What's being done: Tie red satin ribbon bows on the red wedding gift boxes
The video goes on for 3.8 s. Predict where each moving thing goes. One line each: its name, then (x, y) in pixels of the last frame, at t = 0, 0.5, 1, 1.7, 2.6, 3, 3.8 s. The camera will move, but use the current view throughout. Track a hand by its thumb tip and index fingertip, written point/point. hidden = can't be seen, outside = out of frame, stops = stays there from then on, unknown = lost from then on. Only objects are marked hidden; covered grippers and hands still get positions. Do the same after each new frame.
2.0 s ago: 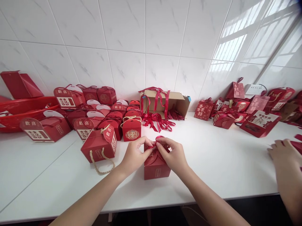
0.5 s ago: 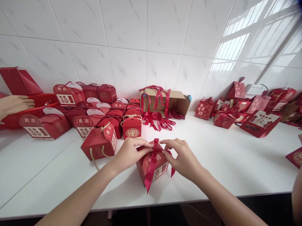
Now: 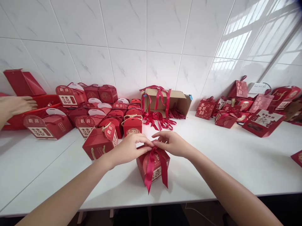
left hand: (152, 148)/(155, 148) (148, 144)/(149, 146) (149, 147)/(146, 149) (154, 147)/(147, 149) (159, 148)/(155, 150) (158, 154)/(153, 150) (159, 149)/(156, 151)
right hand: (154, 143)/(152, 139) (158, 153)/(147, 155) (161, 154)/(149, 157) (160, 155)/(150, 160) (162, 145)/(165, 142) (164, 144)/(167, 141) (165, 146)/(165, 143)

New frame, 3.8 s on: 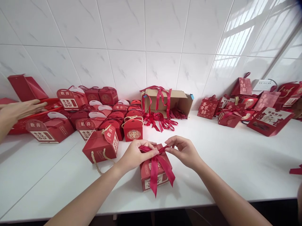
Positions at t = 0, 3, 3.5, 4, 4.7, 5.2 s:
red gift box: (155, 169) (250, 130) stops
red satin ribbon: (156, 156) (254, 121) stops
red gift box with gold rope handles: (101, 145) hidden (138, 152) (138, 152) (147, 150) (152, 140)
red satin ribbon: hidden hidden hidden (171, 122) (183, 98) (179, 99)
right hand: (165, 148)/(165, 145) (205, 161)/(204, 152) (175, 146)/(170, 141) (165, 125)/(167, 123) (183, 94)/(180, 98) (183, 93)/(176, 97)

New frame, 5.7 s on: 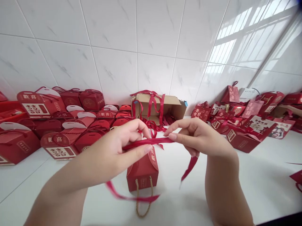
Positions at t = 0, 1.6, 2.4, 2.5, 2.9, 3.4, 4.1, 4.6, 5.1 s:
red satin ribbon: (156, 141) (199, 155) (183, 158) (183, 157) (182, 158) (183, 158) (178, 158) (160, 155) (188, 141)
left hand: (149, 147)/(147, 143) outside (145, 161)/(144, 154) (144, 160)/(143, 155) (146, 159)/(146, 155) (147, 155)/(149, 154) (144, 147)/(142, 151) (136, 135)/(132, 139) (133, 164)/(128, 166)
right hand: (169, 138)/(168, 143) (214, 98)/(219, 94) (165, 148)/(173, 148) (165, 149)/(173, 148) (163, 149)/(173, 146) (163, 150)/(173, 146) (154, 148)/(166, 150) (153, 139)/(156, 141) (234, 105)/(217, 108)

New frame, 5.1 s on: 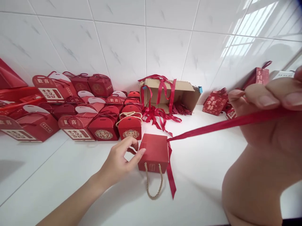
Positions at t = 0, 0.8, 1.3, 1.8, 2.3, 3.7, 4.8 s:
red gift box with gold rope handles: (154, 153) (155, 159) (158, 161) (157, 170) stops
red satin ribbon: (212, 129) (171, 155) (173, 159) (139, 146) (160, 144) (153, 153) (154, 152)
left hand: (142, 150)/(138, 151) (142, 148)/(145, 153) (135, 140)/(139, 155) (116, 154)/(111, 157) (140, 150)/(136, 147) (140, 153)/(131, 162) (119, 166)/(118, 151)
right hand: outside/(274, 80) (152, 141)/(156, 145) (147, 144)/(145, 149) (177, 139)/(176, 145) (179, 144)/(174, 153) (175, 149)/(185, 158) (189, 157)/(183, 149)

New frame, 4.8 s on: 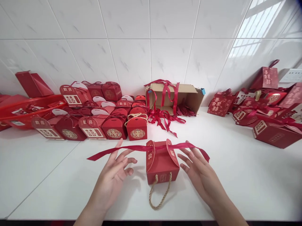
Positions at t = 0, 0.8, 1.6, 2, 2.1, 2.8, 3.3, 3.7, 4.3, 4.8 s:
red gift box with gold rope handles: (161, 163) (161, 163) (161, 163) (161, 163) (161, 163) (161, 163) (161, 163) (161, 163) (154, 167) (156, 167)
red satin ribbon: (158, 147) (159, 148) (170, 149) (169, 141) (170, 142) (159, 107) (153, 117) (159, 144) (155, 154) (154, 154)
left hand: (128, 158)/(126, 146) (125, 146)/(128, 147) (135, 112)/(135, 119) (142, 102)/(147, 101) (145, 100)/(150, 100) (161, 109)/(161, 106) (148, 107)/(156, 106) (110, 142)/(113, 136) (145, 152)/(142, 146) (148, 155)/(145, 147)
right hand: (190, 152)/(185, 146) (201, 142)/(199, 140) (188, 103)/(182, 102) (181, 87)/(174, 95) (180, 87)/(173, 94) (167, 108)/(161, 113) (172, 115)/(157, 118) (207, 136)/(210, 146) (165, 164)/(162, 138) (158, 165)/(153, 141)

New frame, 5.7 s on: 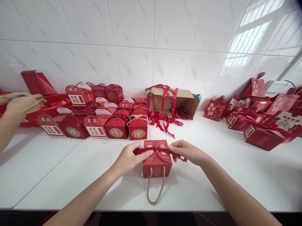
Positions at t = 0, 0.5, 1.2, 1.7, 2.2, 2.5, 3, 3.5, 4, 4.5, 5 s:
red gift box with gold rope handles: (157, 159) (156, 160) (158, 161) (157, 162) (158, 161) (156, 162) (154, 164) stops
red satin ribbon: (156, 149) (157, 151) (163, 141) (150, 150) (157, 143) (152, 141) (155, 144) (154, 148) (154, 147) stops
left hand: (153, 151)/(146, 155) (148, 152)/(135, 154) (154, 139)/(152, 137) (150, 148)/(150, 142) (147, 145)/(138, 156) (151, 139)/(150, 142) (155, 143)/(149, 144) (154, 148)/(150, 147) (153, 147)/(151, 147) (153, 145)/(153, 144) (153, 144)/(153, 142)
right hand: (167, 147)/(174, 157) (171, 148)/(176, 156) (175, 146)/(169, 146) (156, 149)/(150, 151) (159, 142)/(157, 149) (157, 146)/(152, 150) (153, 146)/(155, 152) (156, 146)/(153, 147) (159, 149)/(155, 145) (160, 147)/(155, 148) (157, 146)/(158, 153)

